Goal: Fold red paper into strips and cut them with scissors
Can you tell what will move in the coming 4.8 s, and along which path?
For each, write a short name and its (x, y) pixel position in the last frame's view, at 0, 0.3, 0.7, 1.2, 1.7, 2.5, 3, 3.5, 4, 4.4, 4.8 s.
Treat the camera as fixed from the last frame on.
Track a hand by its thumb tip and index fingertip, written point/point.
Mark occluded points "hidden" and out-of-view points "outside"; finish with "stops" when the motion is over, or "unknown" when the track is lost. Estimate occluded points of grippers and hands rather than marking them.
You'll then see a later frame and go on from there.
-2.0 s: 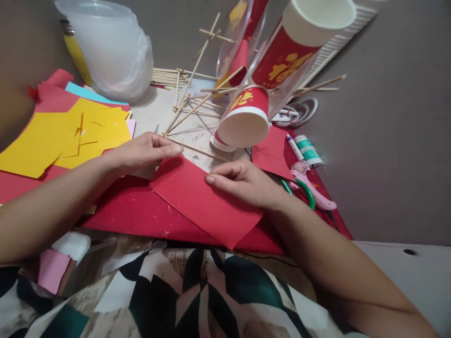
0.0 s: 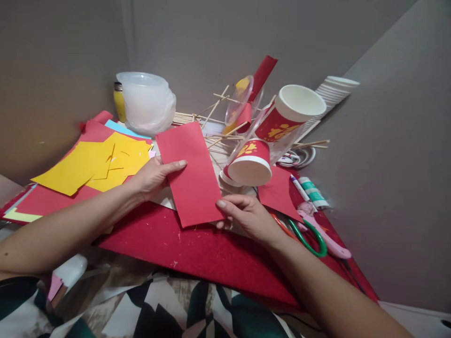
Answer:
folded red paper: (190, 176) (194, 200) (196, 216) (196, 218) (196, 224) (197, 215) (196, 212) (196, 211) (196, 220) (194, 221) (192, 231)
left hand: (192, 163)/(189, 159) (200, 188)/(197, 184) (204, 205)/(206, 204) (206, 208)/(207, 204) (207, 208)/(208, 207) (206, 204)/(209, 198) (205, 202)/(207, 194) (204, 204)/(209, 193) (204, 211)/(210, 202) (203, 212)/(209, 202) (204, 223)/(207, 215)
right hand: (216, 202)/(217, 216) (226, 194)/(214, 205) (220, 195)/(223, 213) (216, 194)/(224, 213) (223, 188)/(227, 210) (215, 192)/(224, 215) (215, 199)/(217, 220) (217, 194)/(224, 221) (218, 192)/(222, 219) (224, 189)/(225, 218) (225, 188)/(232, 216)

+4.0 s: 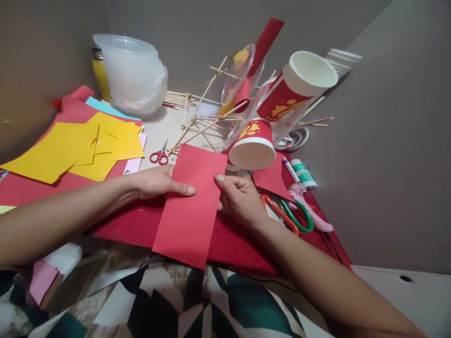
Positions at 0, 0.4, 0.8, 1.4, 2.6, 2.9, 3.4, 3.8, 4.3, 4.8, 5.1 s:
folded red paper: (192, 204) (190, 205) (188, 215) (192, 200) (208, 247) (200, 244) (198, 244) (195, 241) (197, 237) (229, 170) (239, 162)
left hand: (200, 194)/(205, 186) (200, 196)/(205, 185) (201, 206)/(203, 199) (201, 192)/(207, 178) (196, 175)/(173, 179) (193, 189)/(183, 187) (197, 185)/(182, 193) (194, 208)/(175, 210) (194, 193)/(173, 194) unknown
right hand: (215, 174)/(218, 202) (221, 171)/(221, 201) (222, 169)/(228, 198) (211, 184)/(221, 214) (199, 214)/(225, 225) (197, 210)/(220, 223) (190, 216)/(218, 217) (186, 218)/(214, 222) (196, 206)/(227, 215) (262, 170)/(260, 200) (271, 160)/(268, 194)

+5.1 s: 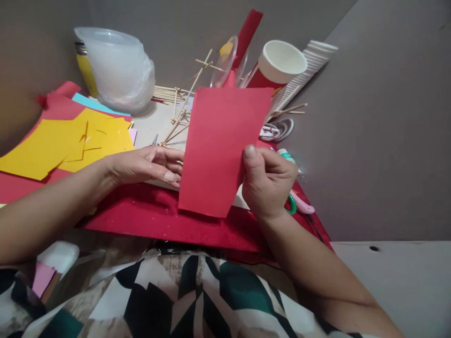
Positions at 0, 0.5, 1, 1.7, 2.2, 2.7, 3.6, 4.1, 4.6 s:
folded red paper: (221, 150) (195, 145) (188, 144) (173, 126) (201, 153) (200, 156) (194, 179) (192, 185) (192, 185)
left hand: (180, 185)/(198, 171) (188, 160)/(181, 174) unknown
right hand: (247, 146)/(248, 179) (228, 157)/(223, 185) (210, 164)/(219, 192) (200, 172)/(206, 194) (213, 164)/(218, 189) (213, 163)/(218, 189) (212, 164)/(220, 192) (225, 160)/(224, 187) (241, 150)/(225, 183)

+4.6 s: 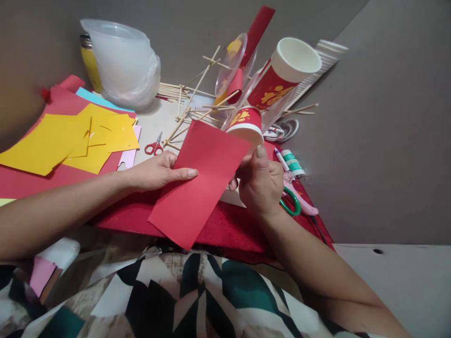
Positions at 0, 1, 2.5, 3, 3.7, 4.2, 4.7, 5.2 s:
folded red paper: (199, 183) (207, 164) (183, 135) (176, 123) (170, 117) (166, 115) (168, 116) (162, 105)
large scissors with orange and green handles: (288, 200) (288, 200) (267, 184) (329, 221) (250, 234) (227, 217) (225, 213) (226, 209)
left hand: (204, 174)/(196, 186) (201, 187)/(204, 180) (191, 152)/(190, 140) (188, 139)/(185, 130) (174, 116)/(178, 120) (168, 111)/(172, 116) (170, 113)/(174, 117) (168, 107)/(167, 108)
right hand: (252, 148)/(232, 182) (231, 156)/(233, 184) (272, 195)/(276, 183) (344, 240)/(318, 223) (299, 273)/(228, 264) (262, 240)/(211, 252) (259, 235)/(215, 254) (256, 224)/(214, 248)

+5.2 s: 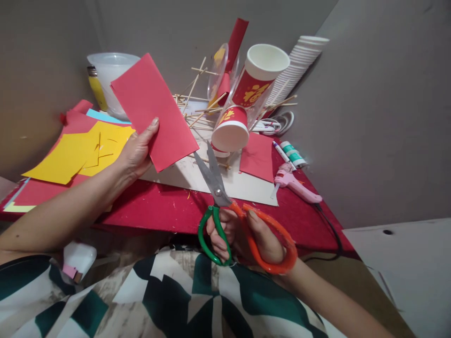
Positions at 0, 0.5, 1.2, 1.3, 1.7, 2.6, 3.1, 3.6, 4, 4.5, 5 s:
folded red paper: (156, 115) (156, 114) (160, 119) (160, 119) (160, 119) (164, 123) (164, 122) (166, 125) (170, 129) (172, 130) (176, 135)
large scissors with orange and green handles: (222, 200) (221, 193) (218, 191) (219, 191) (219, 191) (218, 190) (218, 190) (219, 189) (218, 188) (217, 187) (220, 183)
left hand: (162, 116)/(162, 117) (166, 121)/(163, 119) (169, 126)/(167, 125) (170, 127)/(167, 124) (170, 126)/(168, 124) (172, 131)/(172, 126) (173, 132)/(172, 128) (174, 136)/(174, 130) (178, 139)/(177, 132) (180, 141)/(180, 136) (184, 144)/(182, 141)
right hand: (246, 207)/(211, 234) (242, 199)/(212, 228) (236, 197)/(209, 225) (235, 197)/(210, 225) (230, 199)/(212, 226) (232, 198)/(211, 225) (234, 199)/(211, 227) (230, 197)/(213, 224) (234, 196)/(209, 223) (231, 195)/(210, 220) (232, 188)/(208, 218)

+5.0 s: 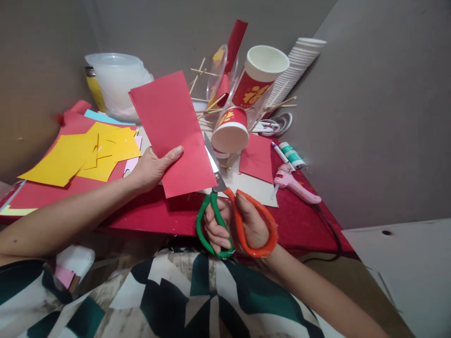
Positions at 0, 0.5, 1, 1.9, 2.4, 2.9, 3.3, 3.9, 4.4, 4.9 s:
folded red paper: (176, 136) (176, 137) (180, 141) (183, 146) (183, 150) (178, 147) (180, 151) (178, 150) (180, 152) (181, 155)
left hand: (184, 146)/(182, 143) (184, 146)/(182, 143) (186, 151)/(187, 145) (192, 157)/(189, 151) (177, 138)/(181, 145) (176, 138)/(178, 141) (179, 140)/(180, 145) (176, 139)/(179, 140) (179, 141)/(180, 145) (180, 144)/(181, 148)
right hand: (233, 191)/(209, 221) (231, 192)/(209, 219) (231, 191)/(212, 219) (236, 193)/(216, 221) (233, 197)/(212, 220) (233, 193)/(208, 219) (242, 186)/(217, 217) (227, 188)/(211, 214) stops

